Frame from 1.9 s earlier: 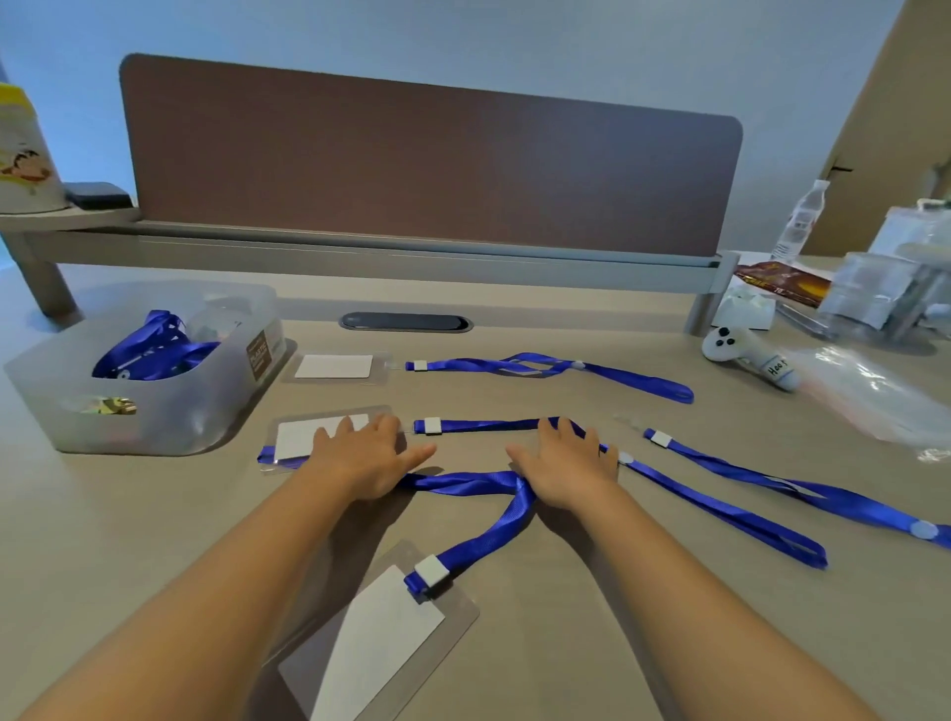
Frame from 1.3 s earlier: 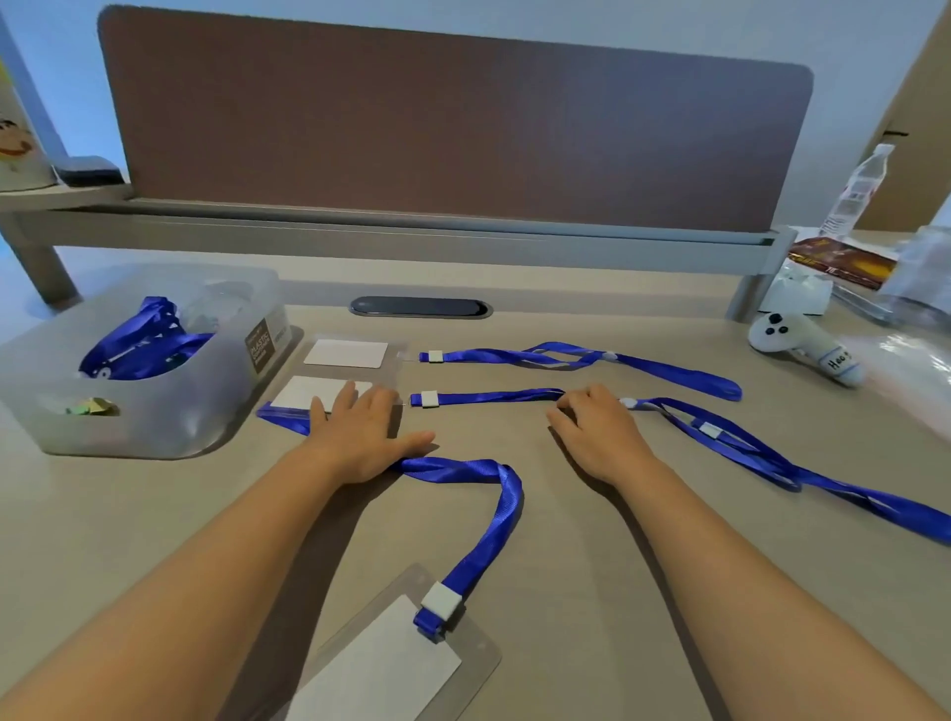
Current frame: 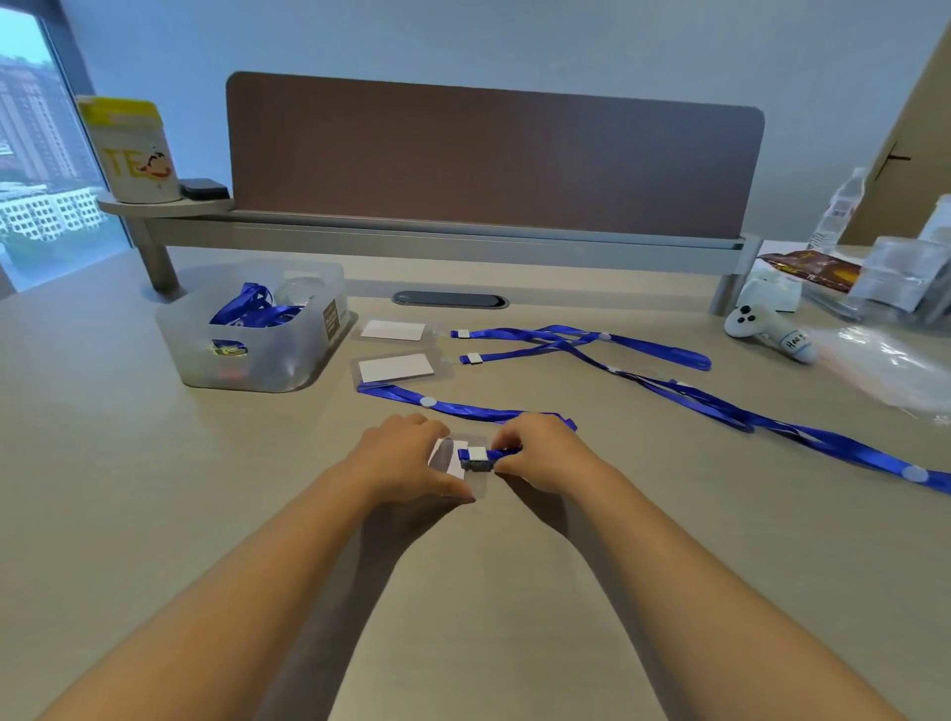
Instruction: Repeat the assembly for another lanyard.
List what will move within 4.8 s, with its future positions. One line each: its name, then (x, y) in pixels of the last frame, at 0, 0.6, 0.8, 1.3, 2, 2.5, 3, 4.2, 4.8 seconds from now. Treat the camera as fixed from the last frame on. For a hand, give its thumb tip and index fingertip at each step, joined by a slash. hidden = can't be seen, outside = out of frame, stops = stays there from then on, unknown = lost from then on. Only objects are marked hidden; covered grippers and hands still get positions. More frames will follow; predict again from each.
clear badge holder with white card: (444, 461) (419, 473) (419, 473) (437, 468) (417, 466) (350, 448) (375, 438) (440, 392) (467, 408)
blue lanyard: (502, 418) (486, 413) (487, 417) (490, 399) (570, 435) (573, 421) (576, 434) (523, 445) (506, 443)
left hand: (475, 483)/(454, 428) (427, 382)/(410, 379) (411, 375)/(387, 368) (443, 487)/(441, 425) (442, 499)/(435, 441) (459, 476)/(442, 414) (464, 460)/(452, 410) (471, 365)/(456, 341) (458, 342)/(450, 334)
right hand: (489, 463)/(484, 449) (492, 389)/(509, 393) (491, 393)/(505, 391) (497, 399)/(496, 406) (459, 462)/(464, 438) (484, 448)/(493, 418) (462, 426)/(458, 423) (466, 365)/(458, 377) (467, 345)/(452, 345)

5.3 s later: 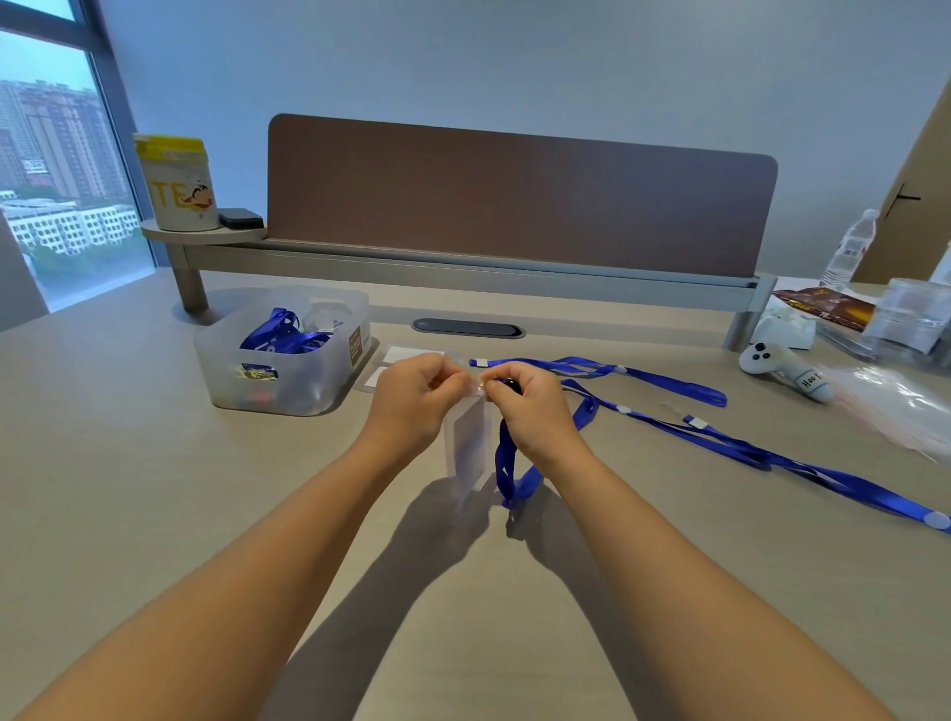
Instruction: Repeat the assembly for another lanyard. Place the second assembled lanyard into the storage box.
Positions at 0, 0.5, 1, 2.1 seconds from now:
clear badge holder with white card: (468, 443) (460, 402) (449, 390) (420, 435)
blue lanyard: (514, 468) (523, 453) (536, 469) (566, 501)
left hand: (468, 362)/(472, 374) (481, 391)/(460, 339) (456, 369)/(451, 365) (453, 431)/(451, 429)
right hand: (487, 371)/(470, 372) (496, 366)/(479, 369) (487, 384)/(488, 399) (519, 489)/(545, 444)

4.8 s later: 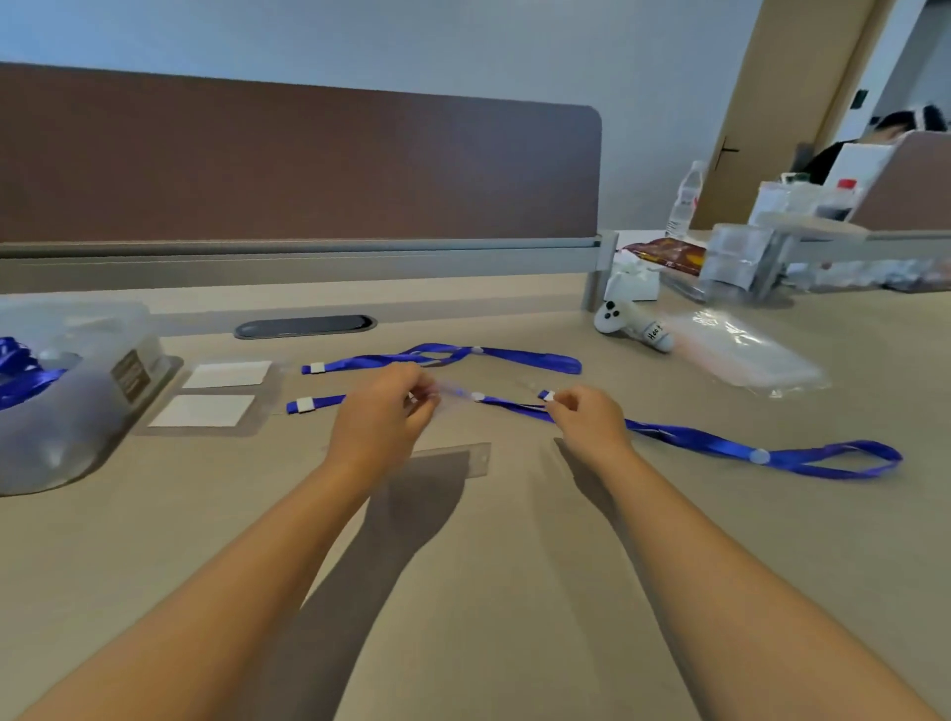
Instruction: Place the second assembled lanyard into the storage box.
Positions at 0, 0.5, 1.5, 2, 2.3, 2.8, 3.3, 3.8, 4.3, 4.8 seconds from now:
clear badge holder with white card: (434, 394) (470, 370) (512, 399) (486, 442) (483, 414) (435, 436) (371, 457) (350, 467) (340, 459) (300, 451)
blue lanyard: (736, 449) (721, 437) (724, 547) (733, 674) (715, 685) (628, 643) (543, 626) (623, 621) (488, 608) (497, 617)
left hand: (436, 386)/(436, 385) (470, 359)/(470, 361) (506, 356)/(507, 360) (479, 410)/(471, 416) (461, 418)/(452, 425) (420, 436)/(450, 386) (410, 457)/(404, 423) (370, 442)/(371, 440) (362, 432)/(363, 427) (282, 442)/(290, 431)
right hand: (549, 399)/(546, 415) (535, 387)/(541, 394) (590, 352)/(567, 368) (527, 409)/(530, 454) (518, 398)/(512, 443) (463, 422)/(444, 444) (399, 441)/(381, 450) (358, 455)/(348, 459) (367, 438)/(347, 443) (363, 470)/(366, 471)

